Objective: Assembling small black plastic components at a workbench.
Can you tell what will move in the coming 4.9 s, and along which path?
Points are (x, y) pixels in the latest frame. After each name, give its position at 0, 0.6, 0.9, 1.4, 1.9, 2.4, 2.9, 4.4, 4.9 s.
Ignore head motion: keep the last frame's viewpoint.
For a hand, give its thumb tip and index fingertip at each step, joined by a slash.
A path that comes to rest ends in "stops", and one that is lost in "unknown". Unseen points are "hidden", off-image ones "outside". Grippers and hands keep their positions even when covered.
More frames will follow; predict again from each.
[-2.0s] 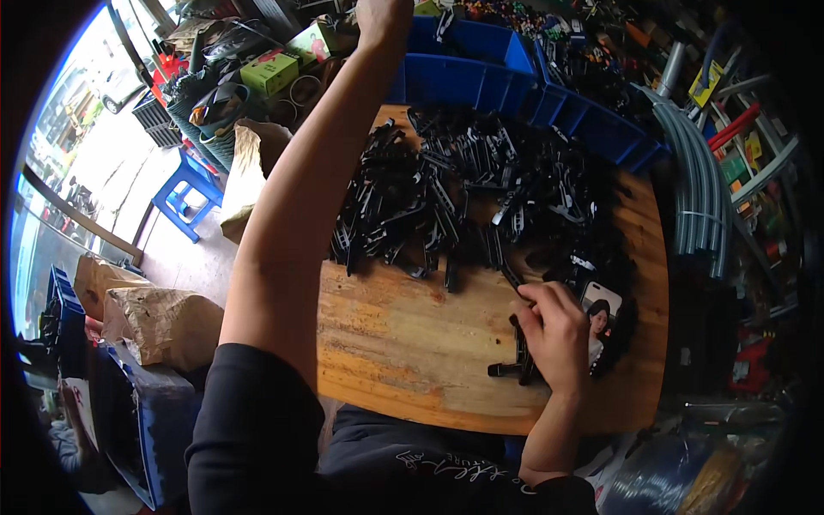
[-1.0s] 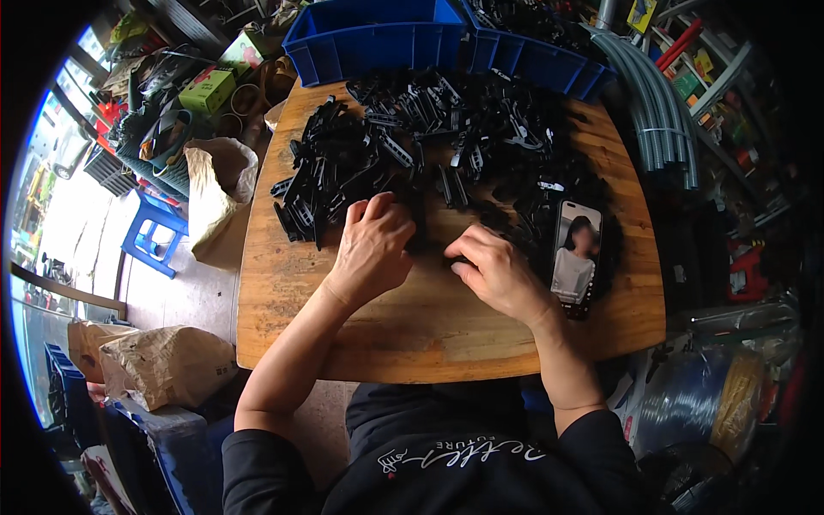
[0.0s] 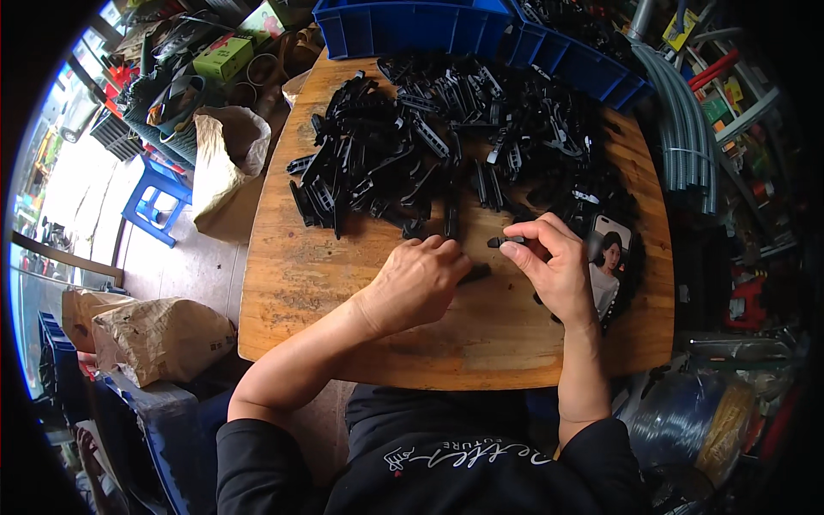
black plastic clip lever: (506, 241) (469, 280) (490, 263) (492, 255) (495, 260) (503, 285) hidden hidden hidden
black plastic clip body: (472, 274) (463, 229) (485, 241) (485, 241) (493, 248) (502, 282) hidden hidden hidden
black plastic clip body: hidden hidden hidden (416, 240) (416, 240) (416, 240) (439, 265) (481, 241) (485, 260)
black plastic clip lever: hidden hidden hidden hidden hidden (525, 225) (531, 227) (494, 257) (494, 263)
left hand: (453, 284)/(456, 266) (446, 233)/(442, 218) (471, 271)/(484, 259) (489, 274)/(460, 254) (485, 281)/(471, 254) (491, 310)/(485, 285) (412, 252)/(435, 240) (476, 272)/(468, 242) (481, 282)/(471, 256)
right hand: (508, 246)/(513, 232) (479, 296)/(475, 274) (499, 272)/(497, 249) (491, 264)/(494, 241) (486, 279)/(492, 239) (489, 299)/(513, 289) (543, 238)/(549, 227) (484, 264)/(505, 217) (487, 273)/(500, 255)

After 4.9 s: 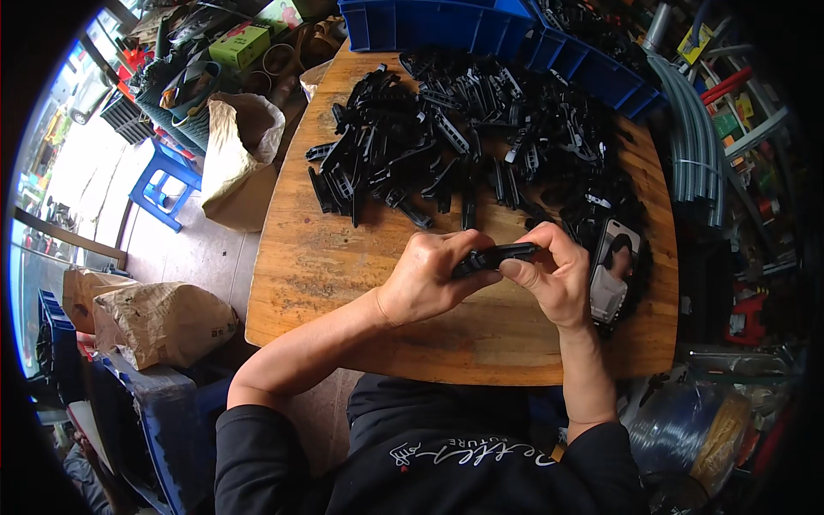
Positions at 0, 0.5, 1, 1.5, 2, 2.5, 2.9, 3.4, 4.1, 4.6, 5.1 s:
black plastic clip body: (505, 252) (491, 213) hidden hidden hidden hidden hidden hidden hidden hidden hidden
black plastic clip lever: (510, 257) (490, 222) hidden hidden hidden hidden hidden hidden hidden hidden hidden
black plastic clip lever: hidden hidden (539, 241) (534, 245) (507, 240) (510, 242) (508, 250) (503, 251) (500, 262) hidden hidden
black plastic clip body: hidden hidden hidden (481, 199) (474, 208) (491, 234) (495, 239) (499, 245) (497, 260) (455, 246) (451, 231)
black plastic clip body: hidden hidden hidden hidden hidden hidden hidden hidden hidden (470, 239) (492, 238)
left hand: (497, 275)/(487, 249) (480, 245)/(477, 228) outside (472, 223)/(484, 187) (471, 231)/(478, 220) (486, 265)/(477, 244) (502, 273)/(488, 243) (488, 271)/(483, 244) (490, 277)/(487, 261) (461, 239)/(477, 213) (472, 253)/(470, 239)
right hand: (503, 267)/(515, 250) (515, 250)/(527, 218) (526, 246)/(532, 223) (520, 252)/(530, 230) (513, 247)/(518, 232) (515, 248)/(518, 229) (506, 257)/(512, 241) (496, 266)/(505, 232) (510, 262)/(516, 252) (494, 250)/(497, 244) (549, 289)/(551, 271)

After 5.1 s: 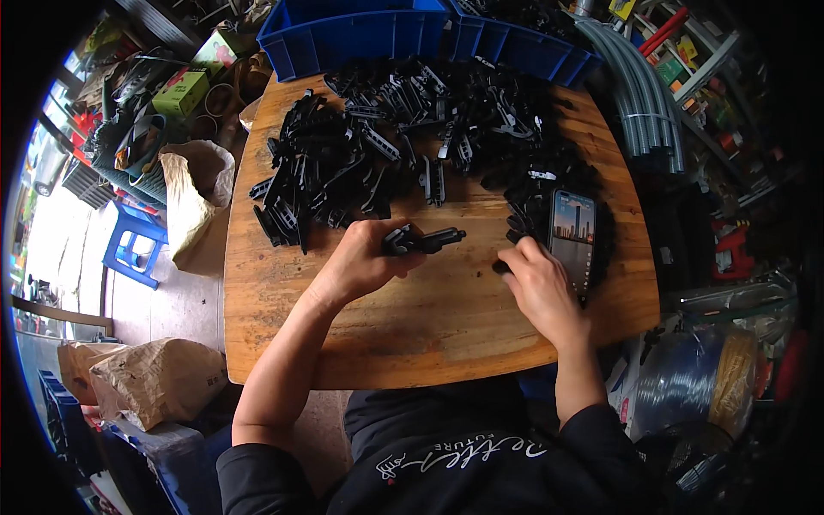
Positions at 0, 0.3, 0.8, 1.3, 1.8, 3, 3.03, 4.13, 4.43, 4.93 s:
black plastic clip body: (398, 239) (378, 216) (406, 239) (436, 266) (438, 272) hidden hidden hidden hidden hidden
black plastic clip body: (439, 238) (426, 214) (446, 232) (455, 239) (466, 249) hidden hidden hidden hidden hidden
black plastic clip lever: (502, 267) (473, 221) (463, 246) (465, 249) (469, 254) hidden hidden hidden hidden hidden
black plastic clip body: (434, 180) (434, 180) (434, 180) (434, 180) (434, 180) (430, 217) (432, 216) (452, 231) (463, 241) (467, 251)
black plastic clip lever: hidden hidden hidden hidden hidden (480, 228) (478, 226) (463, 246) (468, 247) (472, 256)
bunch of black plastic clips: hidden hidden hidden hidden hidden (393, 218) (395, 218) (430, 253) (432, 259) (439, 267)
left hand: (422, 257)/(419, 244) (416, 241)/(419, 231) (436, 263)/(437, 253) (456, 270)/(443, 246) (461, 277)/(444, 263) (424, 241)/(425, 227) (425, 241)/(426, 228) (459, 267)/(446, 246) (457, 271)/(444, 253) (455, 280)/(446, 258)
right hand: (511, 274)/(508, 257) (483, 228)/(478, 212) (465, 256)/(464, 240) (463, 260)/(465, 236) (464, 266)/(473, 244) (473, 234)/(479, 213) (471, 235)/(477, 215) (456, 263)/(468, 219) (456, 267)/(466, 226) (461, 274)/(475, 240)

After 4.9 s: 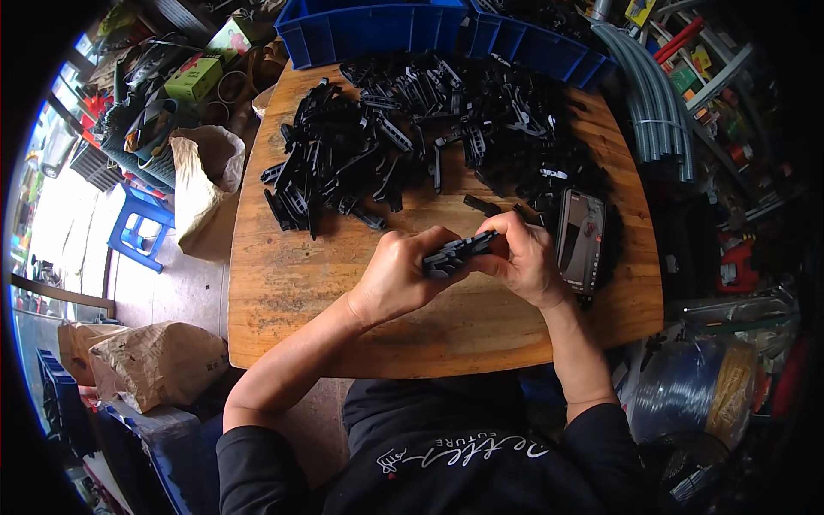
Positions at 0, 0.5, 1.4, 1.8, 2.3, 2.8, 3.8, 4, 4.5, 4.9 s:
black plastic clip lever: (482, 205) (482, 205) (467, 210) (475, 224) (471, 243) (443, 231) (455, 232) (453, 236) (440, 242) hidden
black plastic clip body: hidden hidden hidden hidden hidden (404, 232) (449, 225) (449, 232) (438, 240) (415, 216)
bunch of black plastic clips: (445, 259) (452, 272) outside hidden hidden hidden hidden hidden hidden hidden
left hand: (460, 272)/(452, 249) (435, 271)/(455, 244) outside (450, 177)/(447, 167) (435, 186)/(448, 171) (405, 195)/(431, 212) (448, 256)/(432, 239) (448, 262)/(432, 245) (445, 259)/(435, 238) (380, 207)/(392, 177)
right hand: (466, 266)/(482, 233) (466, 266)/(474, 246) (473, 237)/(474, 205) (475, 237)/(478, 218) (468, 230)/(475, 221) (453, 236)/(451, 217) (456, 241)/(458, 215) (457, 242)/(456, 216) (444, 239)/(461, 232) (424, 220)/(412, 201)

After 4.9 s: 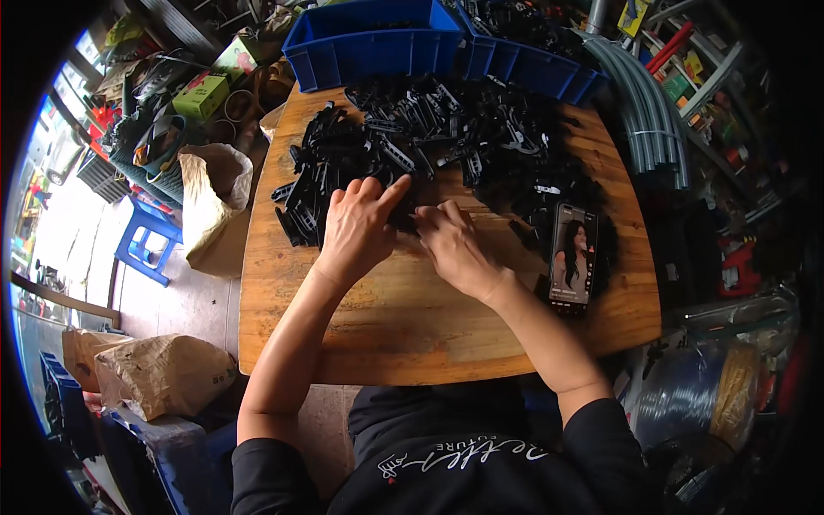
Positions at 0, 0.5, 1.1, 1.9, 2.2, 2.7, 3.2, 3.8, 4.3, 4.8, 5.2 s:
black plastic clip body: (419, 232) (396, 209) (417, 234) (439, 269) (424, 264) hidden hidden hidden hidden hidden hidden
black plastic clip lever: hidden (462, 237) (460, 247) (470, 250) (465, 260) hidden hidden hidden hidden hidden hidden
black plastic clip body: hidden (413, 202) (450, 225) (464, 245) (461, 257) hidden hidden hidden hidden hidden hidden
black plastic clip body: hidden hidden hidden hidden hidden (396, 206) (420, 220) (440, 227) (451, 229) (455, 238) (460, 247)
black plastic clip lever: hidden hidden hidden hidden hidden (434, 192) (489, 200) (455, 247) (455, 245) (458, 252) (462, 252)
bunch of black plastic clips: hidden hidden hidden hidden hidden (360, 212) (392, 216) (415, 235) (421, 250) (428, 263) (433, 259)
left hand: (386, 224)/(397, 196) (401, 223)/(402, 199) (432, 252)/(437, 241) (449, 274)/(439, 251) (442, 276)/(436, 261) (395, 241)/(398, 213) (420, 250)/(423, 238) (431, 254)/(431, 240) (434, 264)/(430, 246) (445, 271)/(439, 247) (448, 277)/(435, 266)
right hand: (427, 237)/(415, 218) (452, 245)/(453, 229) (467, 254)/(465, 233) (459, 261)/(470, 242) (465, 260)/(467, 246) (454, 215)/(447, 204) (493, 205)/(499, 193) (454, 259)/(459, 241) (457, 255)/(463, 234) (444, 271)/(451, 228) (447, 267)/(454, 243)

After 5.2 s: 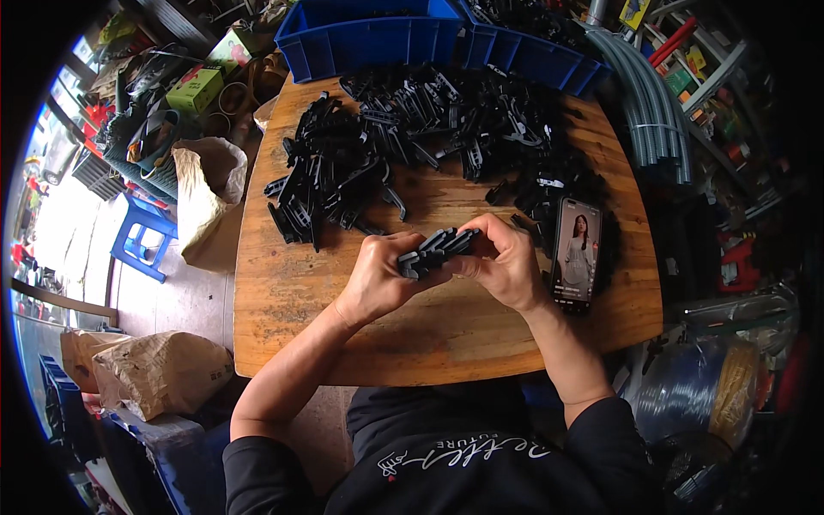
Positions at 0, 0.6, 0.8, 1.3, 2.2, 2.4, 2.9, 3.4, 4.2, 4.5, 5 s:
bunch of black plastic clips: (433, 254) (351, 151) outside hidden hidden hidden hidden hidden hidden hidden hidden
black plastic clip body: hidden hidden hidden hidden hidden (398, 207) (425, 223) (426, 230) (443, 236) (456, 230) (454, 249)
black plastic clip lever: hidden hidden hidden hidden hidden hidden (452, 231) (433, 253) (454, 238) (465, 235) (460, 253)
left hand: (448, 272)/(435, 261) (375, 148)/(376, 136) outside (451, 137)/(445, 110) (393, 208)/(420, 187) (386, 213)/(411, 187) (398, 206)/(420, 186) (407, 208)/(420, 198) (459, 260)/(448, 225) (458, 258)/(439, 230) (459, 272)/(446, 249)
right hand: (448, 262)/(455, 237) (510, 230)/(518, 209) (498, 246)/(504, 224) (498, 240)/(496, 219) (440, 236)/(438, 218) (444, 244)/(443, 233) (459, 242)/(460, 227) (447, 260)/(439, 241) (463, 240)/(461, 222) (462, 244)/(465, 213) (462, 251)/(472, 245)

